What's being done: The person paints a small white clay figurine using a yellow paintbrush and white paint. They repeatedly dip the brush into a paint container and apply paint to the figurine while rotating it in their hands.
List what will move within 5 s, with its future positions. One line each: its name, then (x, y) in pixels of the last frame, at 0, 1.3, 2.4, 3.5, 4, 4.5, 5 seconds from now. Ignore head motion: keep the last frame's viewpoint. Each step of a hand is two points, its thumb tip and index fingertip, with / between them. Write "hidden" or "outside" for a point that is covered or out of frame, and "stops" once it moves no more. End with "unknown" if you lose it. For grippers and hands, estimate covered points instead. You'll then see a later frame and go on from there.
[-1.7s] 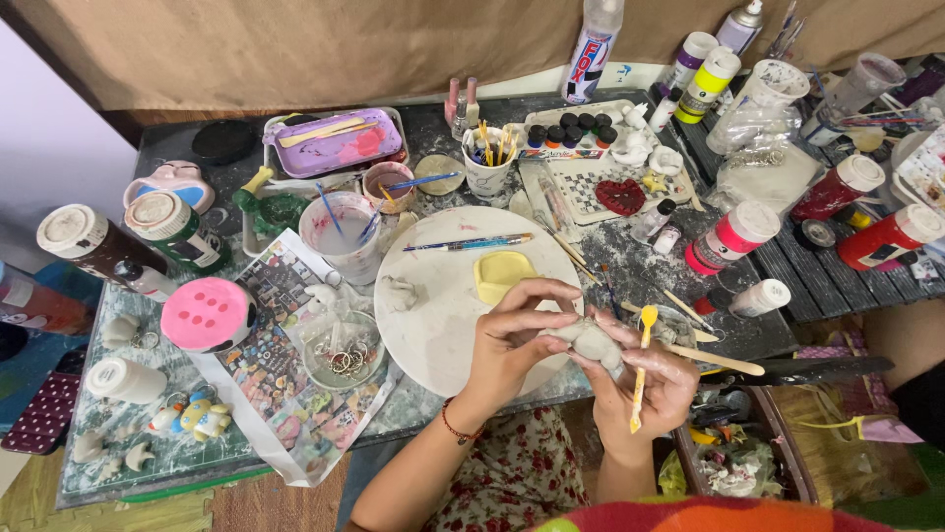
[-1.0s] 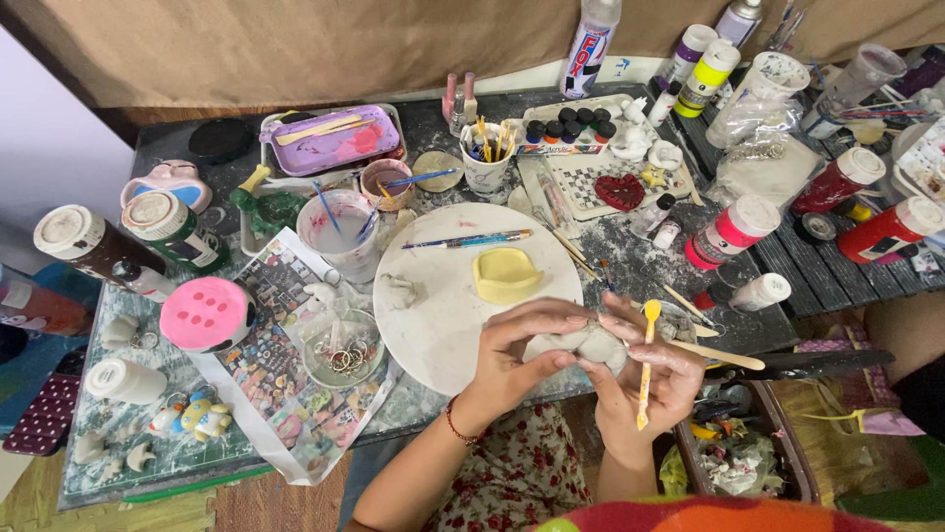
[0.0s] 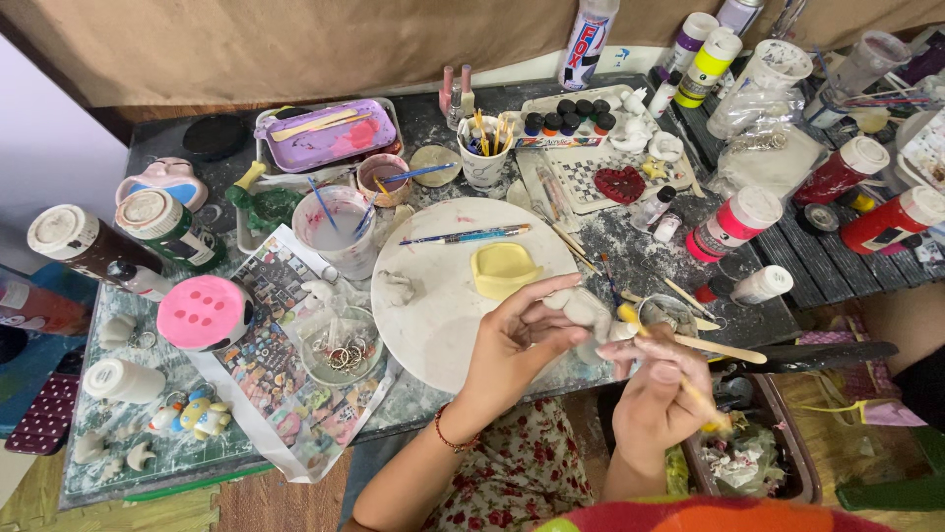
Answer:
grey-white clay figurine: (582, 312) (590, 326) (583, 332) (555, 310) (555, 330) stops
yellow sculpting tool: (673, 369) (653, 389) (652, 330) (693, 348) (642, 379) (635, 377) (644, 385)
left hand: (579, 338)/(575, 281) (584, 351)/(578, 312) (576, 347)/(564, 279) (562, 332)/(565, 294) (566, 356)/(556, 317) (566, 355)/(558, 320) (560, 345)/(555, 315)
right hand: (669, 370)/(653, 345) (643, 374)/(668, 376) (566, 348)/(630, 333) (718, 350)/(667, 336) (632, 368)/(657, 362) (625, 365)/(646, 362) (636, 368)/(654, 371)

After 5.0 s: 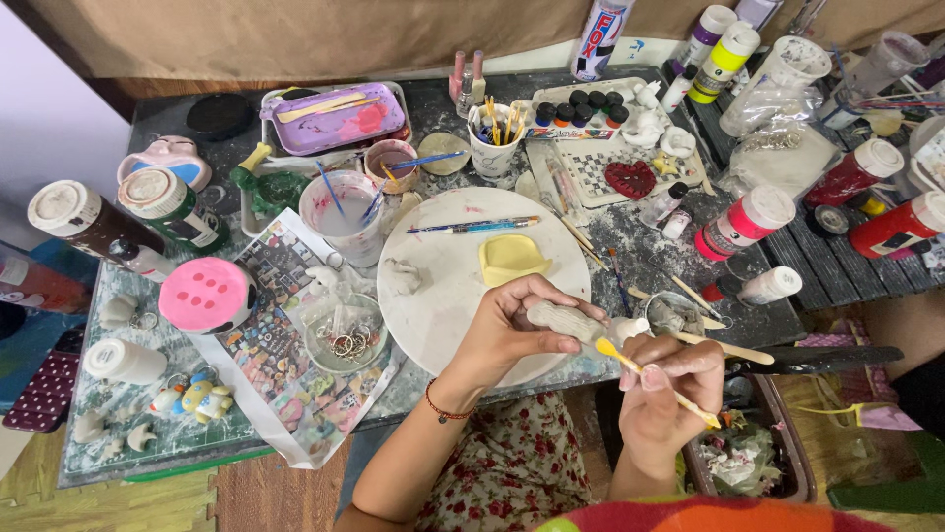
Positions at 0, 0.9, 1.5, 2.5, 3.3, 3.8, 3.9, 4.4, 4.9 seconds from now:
grey-white clay figurine: (564, 321) (555, 328) (549, 321) (558, 313) (558, 313) (568, 317) (582, 325) (589, 334) (582, 326)
yellow sculpting tool: (657, 383) (650, 375) (637, 375) (640, 369) (665, 371) (643, 350) (653, 356) (655, 366) (724, 369)
left hand: (572, 340)/(568, 309) (564, 359)/(566, 321) (558, 350)/(561, 309) (568, 340)/(553, 308) (568, 336)/(560, 293) (583, 341)/(576, 289) (585, 348)/(580, 301) (574, 321)/(585, 300) (586, 352)/(599, 307)
right hand: (649, 365)/(667, 369) (643, 359)/(658, 363) (635, 363)/(653, 366) (634, 352)/(656, 357) (652, 345)/(671, 353) (571, 341)/(621, 349) (579, 334)/(628, 349) (584, 336)/(631, 357) (741, 384)/(707, 338)

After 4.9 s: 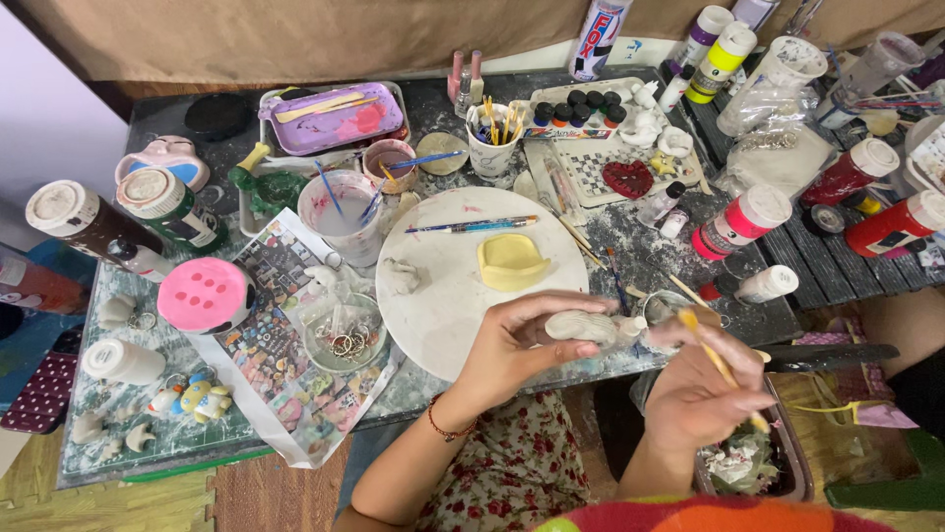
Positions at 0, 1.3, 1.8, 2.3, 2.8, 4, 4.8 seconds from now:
yellow sculpting tool: (722, 369) (688, 350) (646, 348) (657, 367) (666, 373) stops
left hand: (586, 354)/(599, 308) (583, 349)/(565, 289) (592, 356)/(563, 299) (563, 373)/(569, 333) (567, 375)/(563, 342) (569, 337)/(567, 302) (560, 365)/(543, 317)
right hand: (739, 385)/(705, 339) (687, 340)/(669, 336) (598, 338)/(635, 340) (593, 355)/(644, 368) (600, 359)/(652, 368) (585, 357)/(653, 367) (589, 351)/(650, 363)

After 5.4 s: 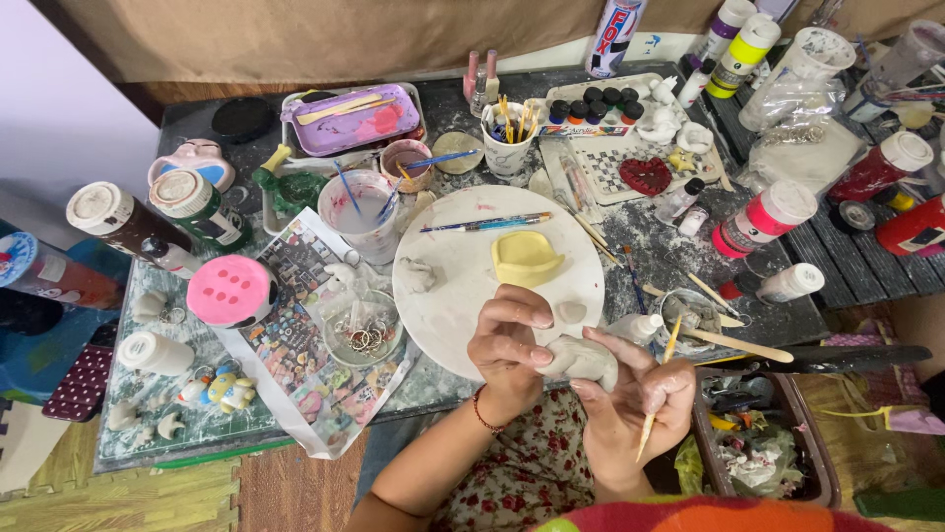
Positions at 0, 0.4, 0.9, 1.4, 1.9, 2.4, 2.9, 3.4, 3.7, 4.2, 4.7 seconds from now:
grey-white clay figurine: (580, 361) (578, 363) (586, 366) (588, 369) (595, 357) (607, 336) (608, 328) (596, 338) (595, 351) (579, 343) (581, 335)
yellow sculpting tool: (659, 389) (659, 392) (665, 388) (666, 389) (682, 385) (689, 371) (688, 365) (685, 370) (673, 352) (715, 359) (703, 385)
left hand: (557, 367)/(546, 364) (561, 358)/(549, 358) (549, 408)/(545, 378) (541, 408)/(548, 381) (545, 384)/(556, 328) (578, 345)/(586, 317) (570, 351)/(573, 283) (592, 351)/(585, 316) (606, 373)/(597, 333) (596, 362)/(592, 310) (588, 359)/(592, 312)
right hand: (579, 378)/(643, 385) (578, 379)/(641, 389) (586, 383)/(649, 385) (586, 388)/(650, 388) (599, 372)/(664, 381) (610, 351)/(672, 364) (612, 343)/(673, 358) (609, 355)/(669, 365) (616, 365)/(664, 354) (760, 383)/(717, 346) (701, 390)/(701, 372)

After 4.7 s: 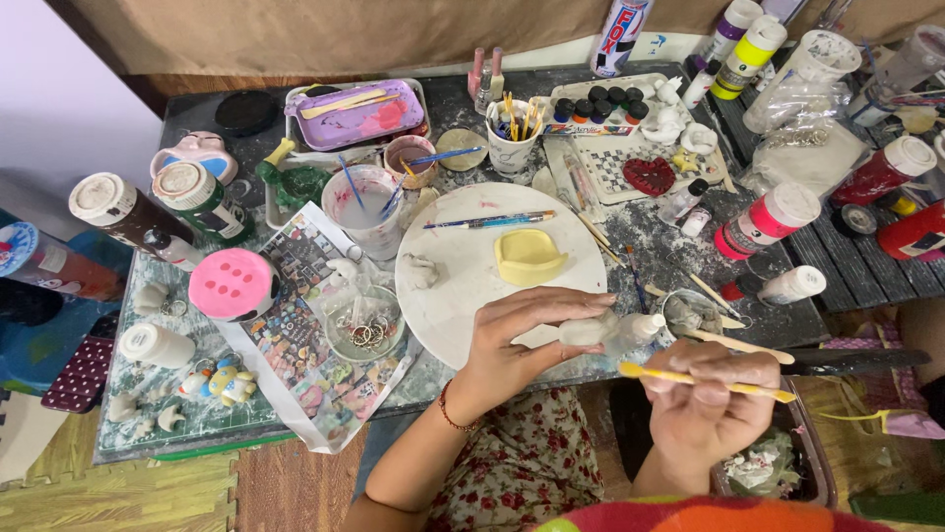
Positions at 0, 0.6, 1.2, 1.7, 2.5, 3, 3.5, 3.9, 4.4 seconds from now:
yellow sculpting tool: (707, 383) (703, 371) (659, 374) (662, 364) (664, 367) (698, 350) (678, 372) (703, 388) (672, 380)
left hand: (592, 355)/(597, 309) (587, 354)/(595, 312) (585, 351)/(595, 313) (576, 352)/(593, 312) (575, 349)/(594, 324) (573, 348)/(595, 325) (575, 347)/(576, 320) (596, 331)/(563, 287) (591, 335)/(553, 300)
right hand: (705, 388)/(704, 369) (693, 363)/(707, 355) (652, 370)/(666, 357) (661, 362)/(679, 351) (665, 362)/(683, 350) (690, 336)/(705, 339) (680, 358)/(688, 350) (625, 384)/(657, 381) (572, 356)/(628, 391)

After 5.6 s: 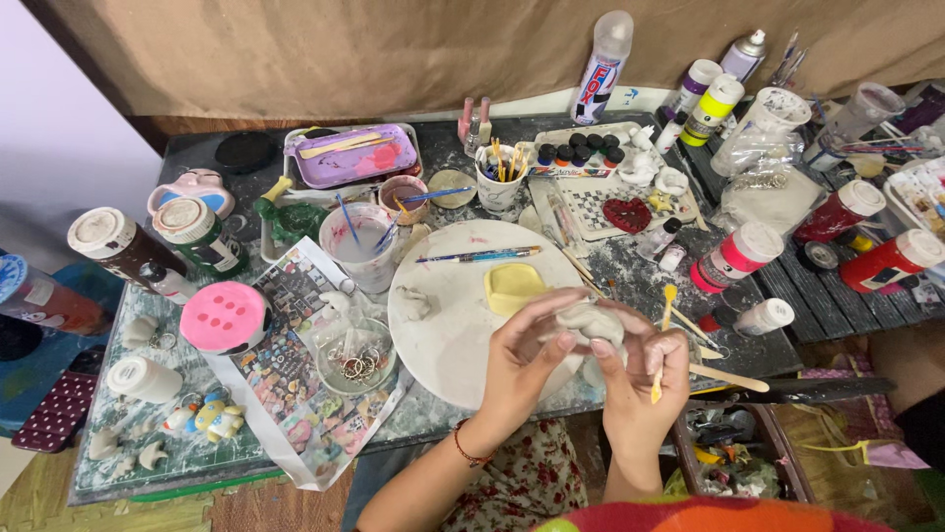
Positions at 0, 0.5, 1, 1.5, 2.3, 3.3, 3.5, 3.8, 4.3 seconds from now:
grey-white clay figurine: (591, 322) (585, 333) (585, 336) (582, 333) (578, 361) (579, 346) stops
yellow sculpting tool: (663, 344) (663, 352) (662, 353) (670, 351) (663, 355) (620, 397) (615, 404) (610, 406) (598, 395)
left hand: (571, 340)/(576, 300) (562, 328)/(564, 315) (571, 336)/(564, 315) (576, 345)/(573, 298) (583, 371)/(586, 335) (581, 358)/(587, 323) stops
right hand: (597, 340)/(646, 357) (593, 352)/(643, 366) (593, 356)/(642, 370) (585, 354)/(645, 368) (630, 367)/(650, 375) (610, 391)/(636, 387) (606, 394)/(628, 395) (597, 393)/(620, 394) (589, 393)/(613, 391)

